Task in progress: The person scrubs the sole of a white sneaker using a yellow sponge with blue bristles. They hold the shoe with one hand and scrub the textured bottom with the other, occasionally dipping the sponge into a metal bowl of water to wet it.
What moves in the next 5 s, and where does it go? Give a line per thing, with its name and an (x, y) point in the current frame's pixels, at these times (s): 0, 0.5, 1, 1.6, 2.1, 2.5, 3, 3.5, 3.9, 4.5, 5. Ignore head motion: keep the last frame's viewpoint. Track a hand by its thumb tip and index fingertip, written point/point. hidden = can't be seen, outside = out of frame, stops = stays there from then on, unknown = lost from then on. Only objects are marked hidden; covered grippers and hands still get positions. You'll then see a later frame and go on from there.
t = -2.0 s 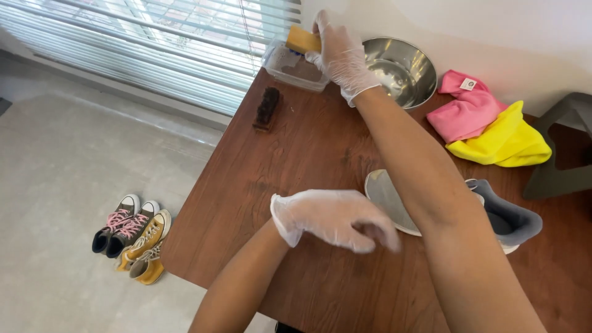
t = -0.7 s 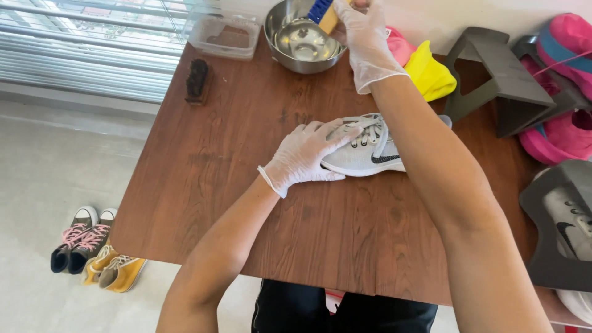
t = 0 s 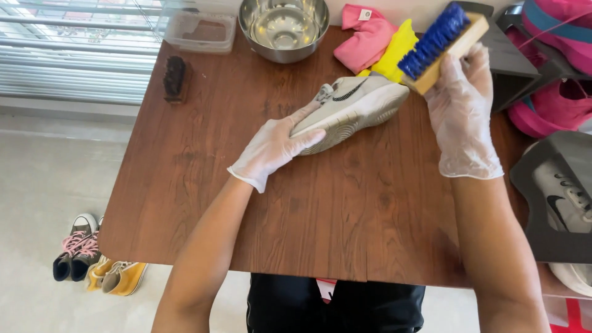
white sneaker with black swoosh: (347, 109) (351, 119) (357, 127) (353, 123) (324, 138) (313, 132) (312, 133) (311, 132) (318, 126) (313, 130) (320, 141)
yellow scrub brush with blue bristles: (444, 48) (447, 89) (428, 99) (418, 101) (350, 115) (342, 121) (338, 127) (329, 142) (352, 107) (319, 148) (355, 101)
left hand: (324, 133)/(320, 100) (340, 84)/(323, 65) (383, 122)/(359, 96) (365, 102)/(360, 102) (324, 95)/(329, 89) (314, 97)/(313, 77) (317, 106)/(320, 87) (308, 106)/(314, 91) (294, 102)/(319, 94) (329, 96)/(328, 104) (339, 97)/(336, 99)
right hand: (448, 56)/(455, 49) (452, 96)/(457, 84) (433, 101)/(444, 98) (424, 103)/(434, 96) (357, 127)/(369, 93) (351, 127)/(349, 102) (341, 133)/(345, 106) (335, 139)/(331, 133) (357, 112)/(360, 93) (327, 157)/(326, 134) (359, 118)/(367, 87)

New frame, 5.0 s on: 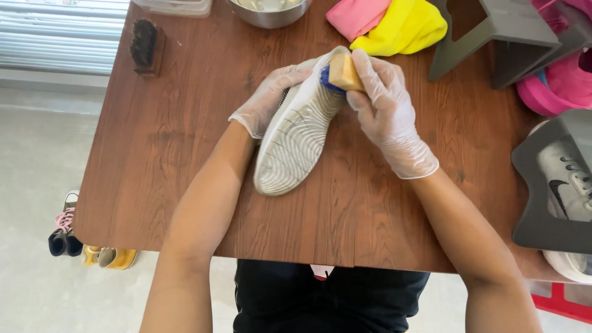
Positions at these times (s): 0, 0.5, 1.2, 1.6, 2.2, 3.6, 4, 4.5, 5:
white sneaker with black swoosh: (302, 120) (301, 114) (300, 113) (301, 119) (308, 111) (307, 119) (310, 119) (309, 113) (305, 106)
yellow scrub brush with blue bristles: (345, 73) (293, 159) (306, 131) (322, 102) (291, 167) (346, 81) (355, 73) (357, 82) (323, 119)
left hand: (326, 68)/(324, 71) (312, 79)/(311, 76) (315, 75)/(310, 76) (315, 73)/(311, 75) (322, 73)/(310, 78) (312, 68)/(308, 80) (314, 69)/(309, 81) (318, 61)/(308, 74) (322, 65)/(315, 74)
right hand: (350, 93)/(358, 56) (312, 154)/(286, 153) (321, 129)/(306, 113) (335, 112)/(322, 93) (307, 153)/(281, 160) (347, 93)/(355, 57) (353, 83)/(361, 57) (347, 94)/(366, 55) (309, 150)/(310, 133)

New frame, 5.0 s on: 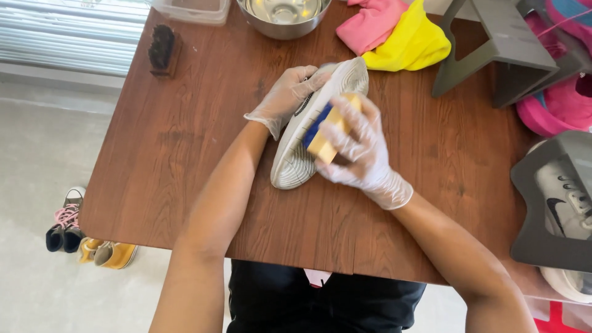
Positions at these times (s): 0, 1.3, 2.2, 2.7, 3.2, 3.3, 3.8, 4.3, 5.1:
white sneaker with black swoosh: (313, 116) (317, 123) (312, 119) (313, 111) (315, 116) (315, 115) (324, 105) (331, 100) (328, 102)
yellow scrub brush with blue bristles: (331, 128) (357, 100) (337, 113) (321, 126) (353, 100) (356, 98) (360, 96) (364, 89) (316, 129)
left hand: (331, 78)/(324, 85) (331, 75)/(320, 93) (332, 73)/(313, 91) (330, 69)/(308, 89) (321, 70)/(309, 84) (319, 77)/(324, 77) (328, 91)/(310, 73) (318, 73)/(333, 71) (324, 77)/(327, 87)
right hand: (316, 157)/(319, 140) (336, 120)/(348, 96) (315, 144)/(323, 114) (304, 149)/(312, 117) (333, 122)/(344, 94) (343, 117)/(351, 90) (355, 111)/(366, 82) (346, 114)/(360, 83) (295, 161)/(304, 131)

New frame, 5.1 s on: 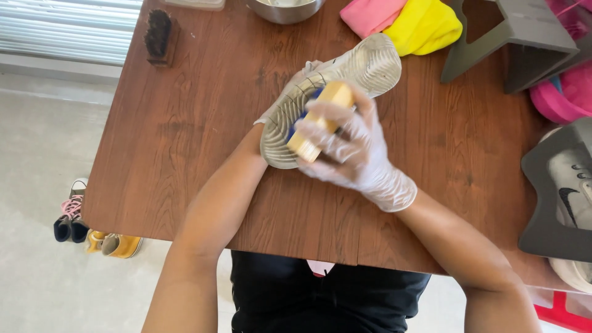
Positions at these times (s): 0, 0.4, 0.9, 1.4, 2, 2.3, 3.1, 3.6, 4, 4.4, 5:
white sneaker with black swoosh: (331, 91) (334, 104) (332, 98) (331, 105) (326, 102) (324, 101) (321, 98) (321, 90) (318, 98) (330, 91) (325, 100)
yellow scrub brush with blue bristles: (318, 120) (377, 70) (328, 110) (361, 82) (356, 89) (351, 95) (367, 75) (299, 132) (360, 65) (286, 139) (360, 70)
left hand: (326, 65)/(330, 75) (334, 65)/(324, 76) (339, 75)/(329, 78) (342, 75)/(328, 78) (334, 68)/(325, 74) (334, 70)/(324, 77) (324, 63)/(313, 71) (324, 70)/(314, 71) (322, 62)/(312, 68) (324, 63)/(318, 72) (328, 65)/(315, 73)
right hand: (296, 154)/(305, 122) (365, 81)/(385, 47) (303, 145)/(309, 115) (346, 97)/(363, 67) (329, 125)/(341, 94) (330, 123)/(343, 95) (348, 91)/(363, 61) (283, 165)/(281, 148) (339, 78)/(353, 50) (270, 164)/(272, 141) (343, 81)/(358, 51)

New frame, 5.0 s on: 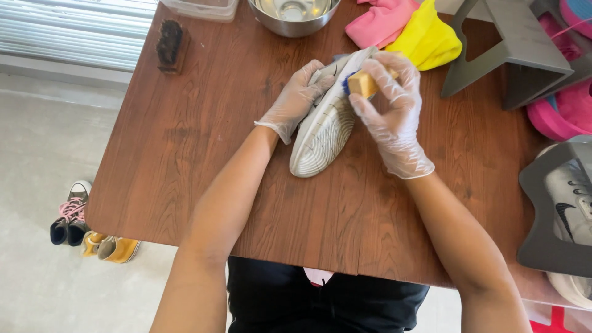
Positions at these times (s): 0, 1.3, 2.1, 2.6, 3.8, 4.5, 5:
yellow scrub brush with blue bristles: (366, 81) (321, 134) (303, 147) (381, 81) (340, 111) (356, 100) (320, 125)
right hand: (350, 92)/(365, 63) (306, 161)/(315, 137) (290, 170)/(295, 149) (360, 94)/(374, 72) (321, 132)/(330, 113) (331, 121)/(346, 99) (298, 162)/(301, 141)

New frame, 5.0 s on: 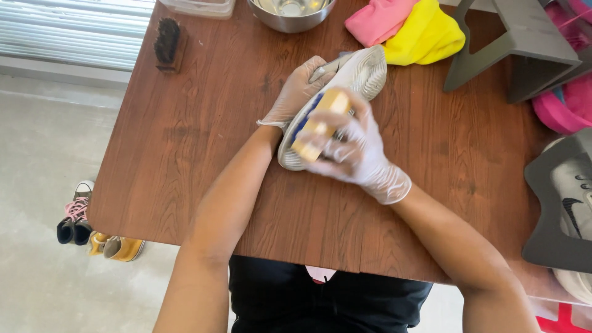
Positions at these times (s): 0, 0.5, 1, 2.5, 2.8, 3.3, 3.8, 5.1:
yellow scrub brush with blue bristles: (319, 124) (296, 159) (338, 108) (315, 133) (320, 123) (298, 158) (339, 109) (344, 105)
right hand: (298, 161)/(300, 140) (301, 162)/(303, 141) (317, 140)/(323, 112) (304, 153)/(307, 131) (299, 161)/(301, 143) (294, 172)/(292, 157) (315, 138)/(324, 108) (318, 134)/(328, 107)

